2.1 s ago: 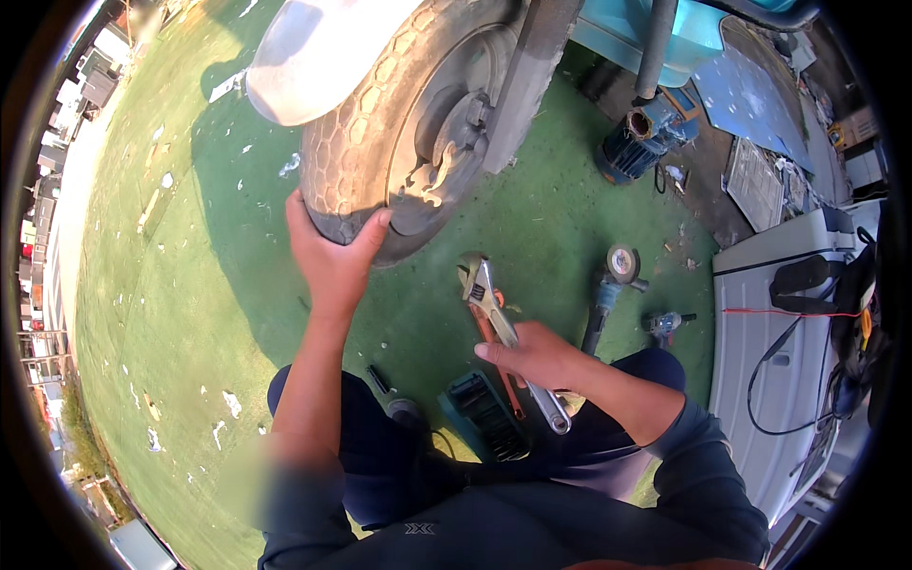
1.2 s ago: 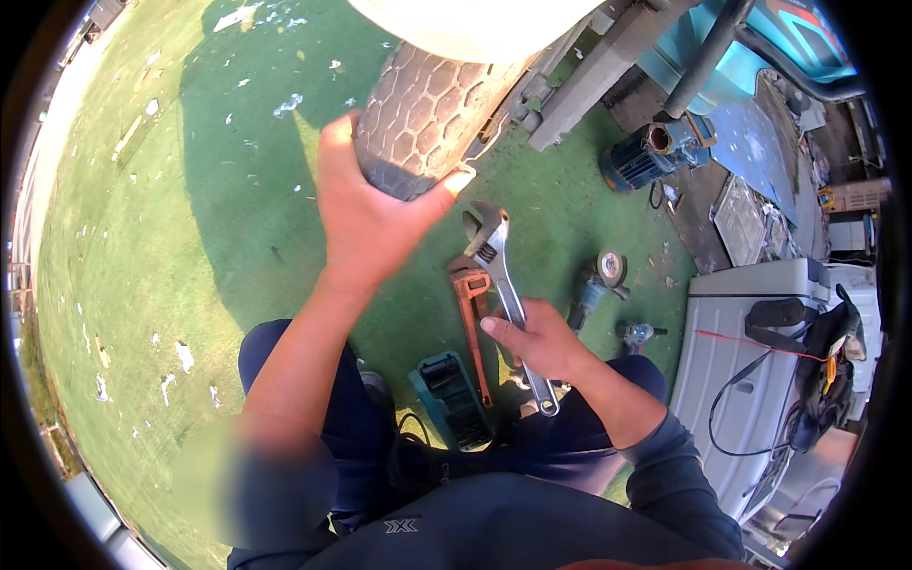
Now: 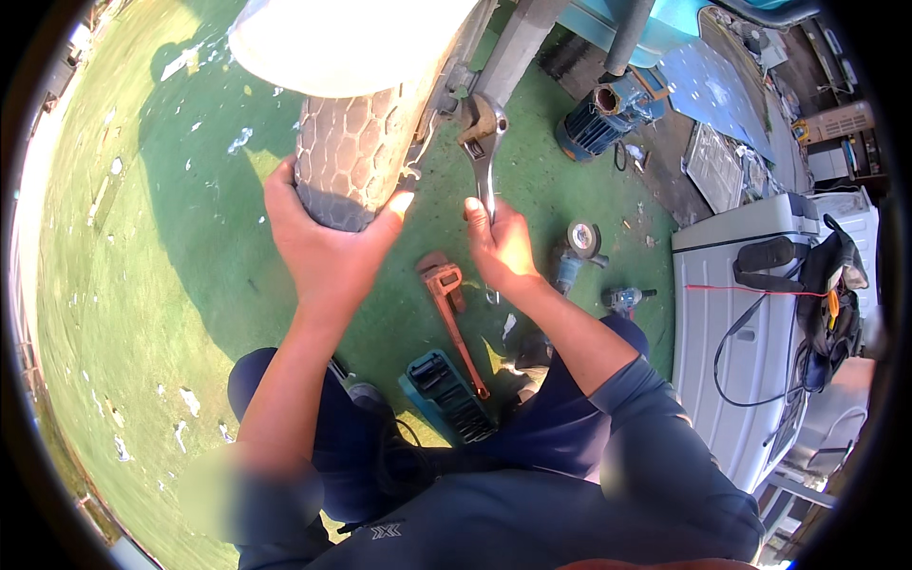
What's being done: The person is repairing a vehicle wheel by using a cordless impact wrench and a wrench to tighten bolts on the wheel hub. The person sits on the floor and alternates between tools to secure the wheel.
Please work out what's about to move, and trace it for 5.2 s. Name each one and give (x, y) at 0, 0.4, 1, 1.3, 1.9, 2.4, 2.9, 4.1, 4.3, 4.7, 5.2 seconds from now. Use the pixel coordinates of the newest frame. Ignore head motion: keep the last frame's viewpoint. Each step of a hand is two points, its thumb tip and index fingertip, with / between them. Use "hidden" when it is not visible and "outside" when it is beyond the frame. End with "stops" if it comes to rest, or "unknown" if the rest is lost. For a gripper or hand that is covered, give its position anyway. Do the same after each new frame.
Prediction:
silver adjustable wrench: (484, 182) (516, 204) (521, 212) (538, 214) (521, 225) (507, 233) (508, 225) (508, 226) (514, 231) (509, 245) (442, 238)
tricycle front wheel with fender: (368, 114) (365, 122) (373, 119) (377, 123) (379, 104) (396, 87) (396, 91) (398, 93) (402, 93) (415, 106) (406, 179)
left hand: (398, 197)/(306, 157) (394, 194)/(301, 153) (410, 194)/(309, 152) (411, 194)/(312, 152) (388, 193)/(286, 150) (378, 187)/(277, 147) (380, 188)/(275, 147) (373, 186)/(282, 148) (395, 199)/(286, 160) (419, 198)/(327, 157) (428, 191)/(335, 153)
right hand: (471, 200)/(476, 223) (497, 199)/(488, 234) (515, 192)/(500, 231) (528, 188)/(510, 228) (521, 189)/(497, 223) (500, 200)/(481, 242) (500, 199)/(485, 243) (498, 201)/(485, 244) (506, 204)/(490, 245) (498, 213)/(488, 244) (429, 225)/(424, 229)

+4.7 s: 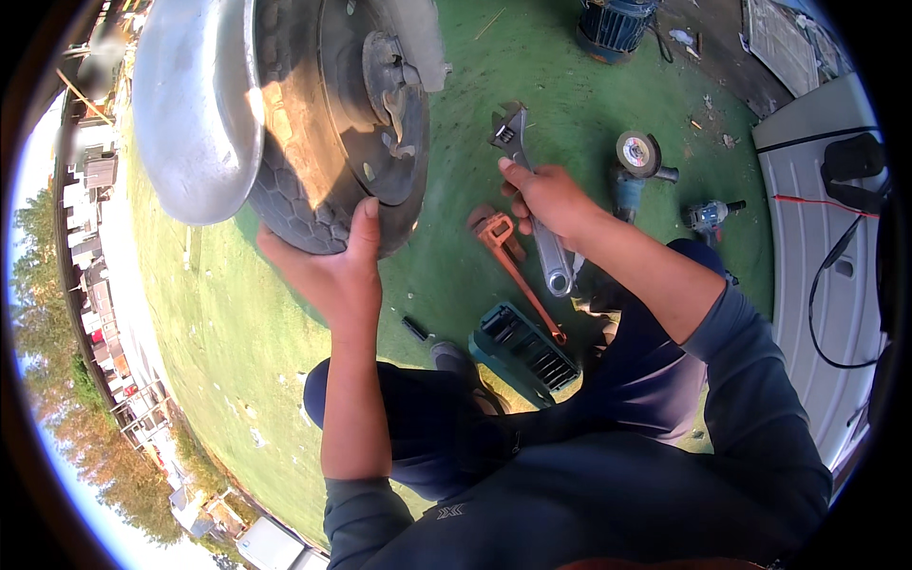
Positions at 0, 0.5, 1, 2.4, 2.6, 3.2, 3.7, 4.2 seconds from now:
silver adjustable wrench: (529, 190) (479, 191) (459, 316) (523, 284) (488, 275) (427, 194) (436, 206) (445, 195)
tricycle front wheel with fender: (331, 117) (354, 183) (356, 239) (298, 111) (296, 114) (305, 92) (310, 81) (306, 91)
left hand: (365, 198)/(284, 196) (364, 193)/(291, 187) (316, 172)/(252, 159) (300, 181)/(261, 152) (298, 180)/(261, 150) (276, 176)/(242, 136) (261, 169)/(242, 120) (264, 168)/(242, 121)
right hand: (503, 159)/(507, 193) (461, 182)/(457, 188) (461, 352)/(477, 324) (516, 318)/(537, 333) (462, 286)/(468, 324) (433, 183)/(414, 184) (433, 189)/(430, 197) (438, 172)/(429, 183)

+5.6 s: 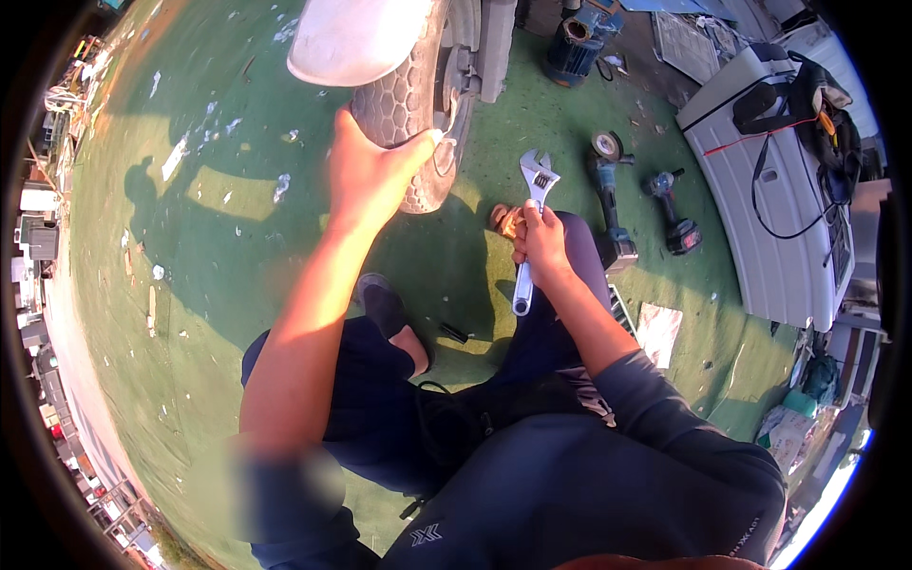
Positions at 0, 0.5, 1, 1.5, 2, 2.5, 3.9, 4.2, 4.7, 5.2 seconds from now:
silver adjustable wrench: (532, 225) (530, 235) (513, 240) (516, 240) (516, 246) (520, 259) (501, 258) (500, 256) (500, 249) (510, 257)
tricycle front wheel with fender: (410, 94) (416, 101) (418, 100) (418, 99) (429, 99) (461, 79) (430, 72) (427, 69) (427, 60) (423, 70)
left hand: (431, 134)/(373, 106) (456, 140)/(387, 109) (458, 137)/(390, 111) (464, 140)/(390, 114) (474, 148)/(401, 108) (501, 150)/(417, 109) (459, 147)/(393, 101) (454, 144)/(392, 96) (422, 132)/(376, 75) (440, 135)/(382, 84)
right hand: (529, 203)/(525, 218) (526, 211)/(524, 221) (508, 212)/(509, 226) (508, 211)/(511, 230) (507, 213)/(508, 231) (508, 218)/(508, 231) (489, 229)/(490, 244) (492, 229)/(491, 240) (497, 224)/(493, 235) (501, 226)/(501, 238)

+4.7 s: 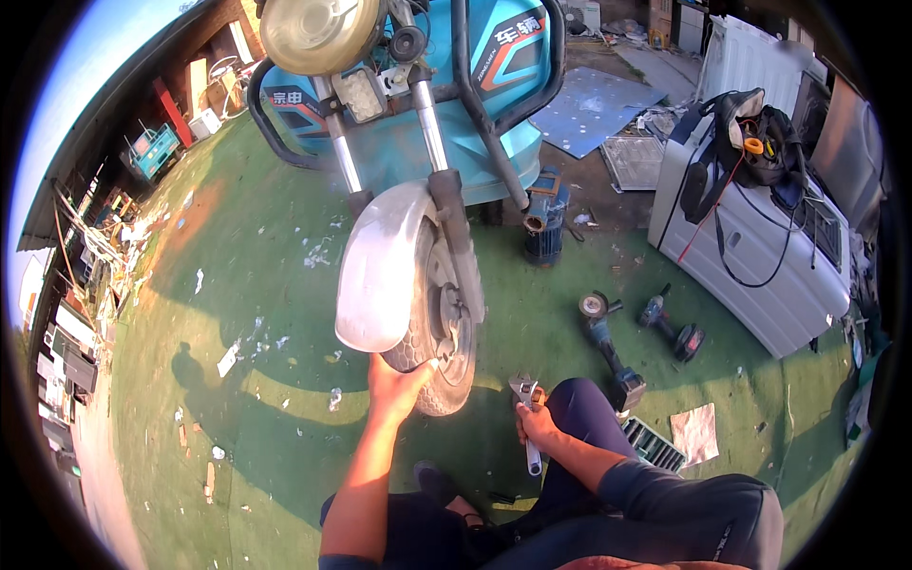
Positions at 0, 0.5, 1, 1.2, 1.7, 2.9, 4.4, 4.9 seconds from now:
silver adjustable wrench: (527, 423) (535, 427) (534, 355) (512, 355) (520, 354) (512, 453) (510, 468) (510, 468)
left hand: (433, 362)/(394, 324) (445, 362)/(400, 329) (434, 358)/(399, 325) (436, 356)/(402, 322) (431, 356)/(398, 318) (410, 353)/(379, 317) (422, 342)/(383, 303) (420, 336)/(385, 302)
right hand: (518, 405)/(518, 414) (522, 405)/(524, 415) (533, 339)/(528, 350) (503, 338)/(502, 352) (520, 327)/(512, 344) (501, 436)/(500, 444) (552, 419)/(560, 402) (535, 421)/(546, 416)

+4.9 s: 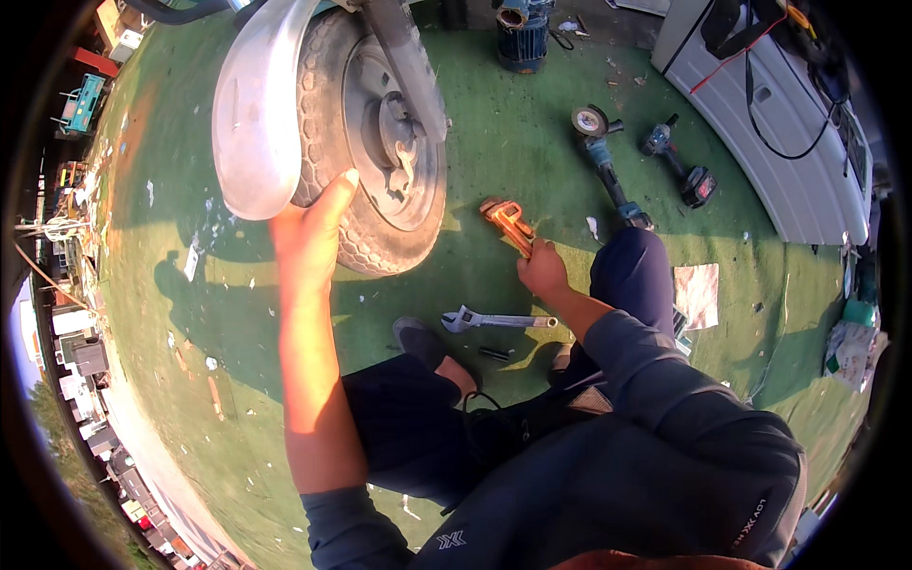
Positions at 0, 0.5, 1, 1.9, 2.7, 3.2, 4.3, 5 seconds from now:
orange pipe wrench: (529, 248) (519, 195) (535, 186) (501, 187) (520, 177) (546, 180) (506, 198) (575, 220)
tricycle front wheel with fender: (365, 142) (371, 138) (370, 138) (366, 138) (363, 140) (363, 138) (368, 149) (368, 192)
left hand: (349, 170)/(297, 133) (358, 173)/(314, 139) (361, 174)/(304, 138) (336, 186)/(273, 145) (323, 193)/(284, 159) (320, 194)/(286, 160) (327, 188)/(296, 161) (367, 186)/(323, 151)
right hand: (523, 257)/(535, 251) (525, 173)/(508, 201) (535, 162)/(522, 190) (495, 170)/(496, 198) (516, 158)/(516, 189) (552, 149)/(537, 180) (504, 175)/(498, 202) (567, 182)/(564, 198)

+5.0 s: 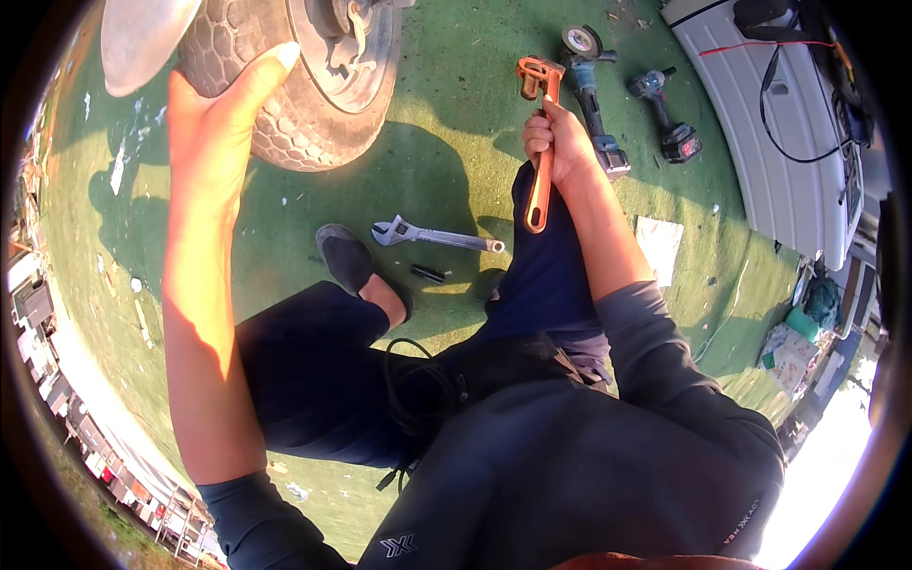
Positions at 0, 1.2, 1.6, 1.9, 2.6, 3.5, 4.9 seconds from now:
orange pipe wrench: (544, 140) (533, 163) (526, 163) (517, 154) (511, 74) (566, 83) (489, 98)
tricycle front wheel with fender: (292, 60) (315, 26) (302, 33) (303, 34) (303, 13) stops
left hand: (289, 47)/(245, 11) (346, 57)/(255, 15) (328, 49)/(241, 6) (317, 38)/outside (308, 52)/(230, 5) (282, 45)/(220, 1) (256, 60)/(204, 21)
right hand: (546, 97)/(540, 112) (523, 121)/(526, 133) (514, 122)/(517, 133) (505, 110)/(507, 129) (512, 37)/(497, 72) (586, 47)/(557, 67) (494, 55)/(475, 97)

